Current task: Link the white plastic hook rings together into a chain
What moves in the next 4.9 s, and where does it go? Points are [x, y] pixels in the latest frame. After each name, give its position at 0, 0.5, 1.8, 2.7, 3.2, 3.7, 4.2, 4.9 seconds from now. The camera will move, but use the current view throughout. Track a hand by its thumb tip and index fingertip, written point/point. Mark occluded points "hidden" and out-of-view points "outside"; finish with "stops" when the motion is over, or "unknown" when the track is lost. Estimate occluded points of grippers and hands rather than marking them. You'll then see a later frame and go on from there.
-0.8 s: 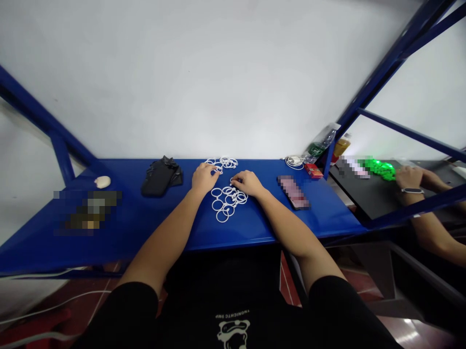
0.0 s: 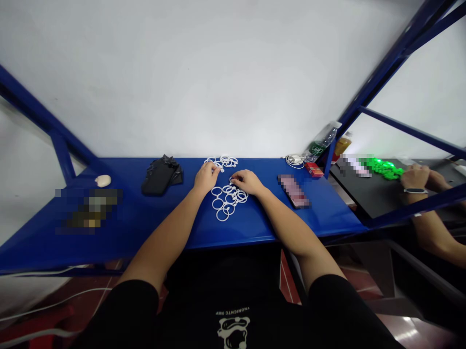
white plastic hook ring: [218, 168] [220, 169] [231, 172] [234, 173] hidden hidden hidden hidden
white plastic hook ring: hidden hidden hidden hidden [218, 168] [230, 173] stops
left hand: [218, 169]/[217, 171] [222, 167]/[221, 168] [230, 173]/[231, 174] [230, 174]/[234, 170] [222, 173]/[222, 174] [230, 172]/[231, 171] stops
right hand: [231, 181]/[231, 180] [232, 179]/[229, 175] [233, 174]/[229, 171] [236, 171]/[235, 172] [236, 173]/[234, 173] [233, 174]/[230, 172] stops

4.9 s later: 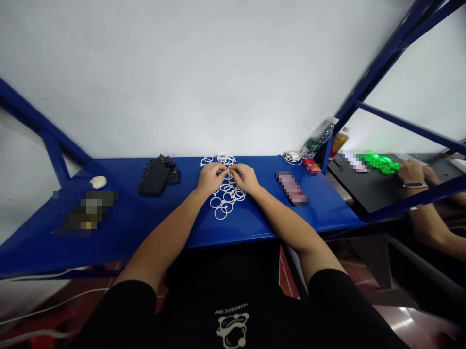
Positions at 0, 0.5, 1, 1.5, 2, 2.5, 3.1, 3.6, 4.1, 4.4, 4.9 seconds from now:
white plastic hook ring: [205, 162] [205, 162] [205, 162] [205, 162] [205, 162] [204, 162] [217, 165] [226, 170] [228, 169] hidden hidden
white plastic hook ring: hidden hidden [219, 169] [228, 170] [230, 172] hidden hidden hidden hidden hidden hidden
left hand: [227, 170]/[226, 171] [221, 170]/[222, 168] [216, 173]/[217, 171] [225, 171]/[227, 170] [227, 172]/[230, 173] [207, 168]/[206, 163] [219, 168]/[220, 166] [224, 171]/[227, 167] [226, 171]/[227, 169] [219, 167]/[221, 165] [227, 177]/[228, 178]
right hand: [230, 171]/[226, 171] [234, 169]/[231, 168] [233, 171]/[230, 171] [231, 171]/[229, 169] [230, 170]/[232, 172] [231, 171]/[230, 170] [232, 171]/[231, 160] [230, 171]/[229, 166] [231, 171]/[229, 165] [237, 163]/[235, 155] [237, 166]/[232, 160]

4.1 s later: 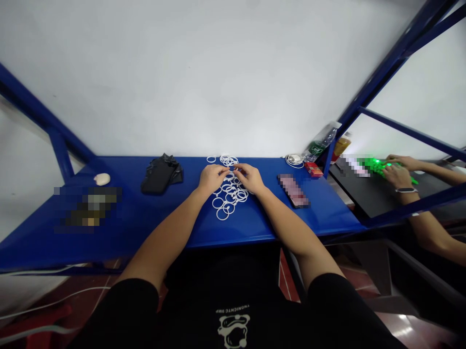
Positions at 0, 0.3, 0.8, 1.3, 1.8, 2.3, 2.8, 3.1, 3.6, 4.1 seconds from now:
white plastic hook ring: hidden [234, 161] [235, 162] [237, 163] [232, 171] [230, 171] [231, 172] hidden hidden hidden
right hand: [233, 172]/[231, 166] [239, 165]/[238, 157] [239, 167]/[234, 162] [237, 169]/[234, 165] [232, 172]/[230, 171] [232, 172]/[228, 171] [232, 173]/[230, 173] [237, 169]/[233, 167] [235, 171]/[235, 168] [234, 174]/[234, 172]

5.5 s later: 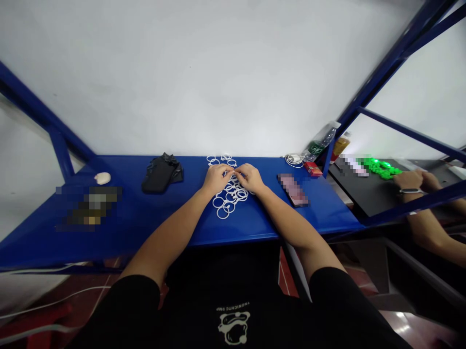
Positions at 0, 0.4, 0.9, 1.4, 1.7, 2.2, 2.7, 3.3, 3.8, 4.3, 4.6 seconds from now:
left hand: [233, 171]/[234, 172] [217, 167]/[220, 161] [224, 169]/[229, 167] [207, 161]/[191, 152] [216, 164]/[208, 156] [230, 172]/[230, 167] [230, 170]/[232, 167] [229, 171]/[230, 171] [221, 172]/[228, 167] [227, 169]/[229, 170] [232, 171]/[231, 170]

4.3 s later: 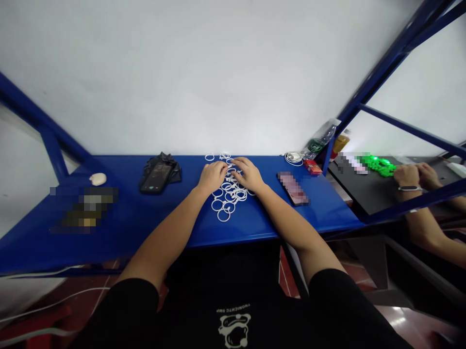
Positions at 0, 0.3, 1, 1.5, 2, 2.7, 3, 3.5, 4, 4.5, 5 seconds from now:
white plastic hook ring: hidden hidden hidden hidden [225, 157] [225, 157] [225, 157] [225, 157] [225, 155] [233, 164] [228, 166]
right hand: [232, 172]/[230, 164] [234, 170]/[231, 169] [231, 174]/[230, 175] [235, 168]/[235, 167] [237, 165]/[230, 162] [232, 167]/[232, 170] [232, 167]/[231, 169] [230, 171]/[226, 169] [233, 159]/[225, 153] [238, 165]/[232, 161] [230, 168]/[226, 164]

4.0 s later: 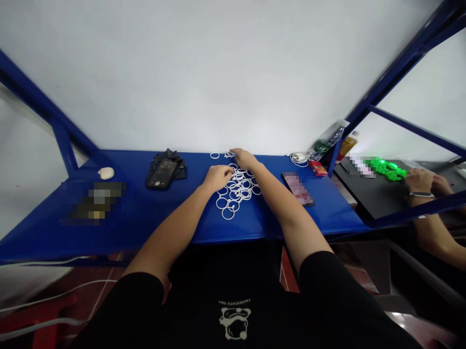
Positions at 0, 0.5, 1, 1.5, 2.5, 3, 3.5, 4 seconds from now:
white plastic hook ring: [215, 155] [215, 155] [215, 155] [215, 155] [215, 156] [217, 165] [229, 168] [233, 166]
white plastic hook ring: [230, 154] [238, 163] [233, 165] [235, 166] hidden hidden hidden hidden
left hand: [230, 173]/[235, 172] [232, 172]/[235, 172] [233, 169]/[234, 168] [233, 169]/[235, 168] [223, 163]/[224, 157] [219, 167]/[217, 160] [231, 167]/[234, 165] [232, 166]/[234, 164]
right hand: [237, 158]/[230, 152] [243, 164]/[236, 159] [235, 167]/[231, 163] [235, 167]/[234, 168] stops

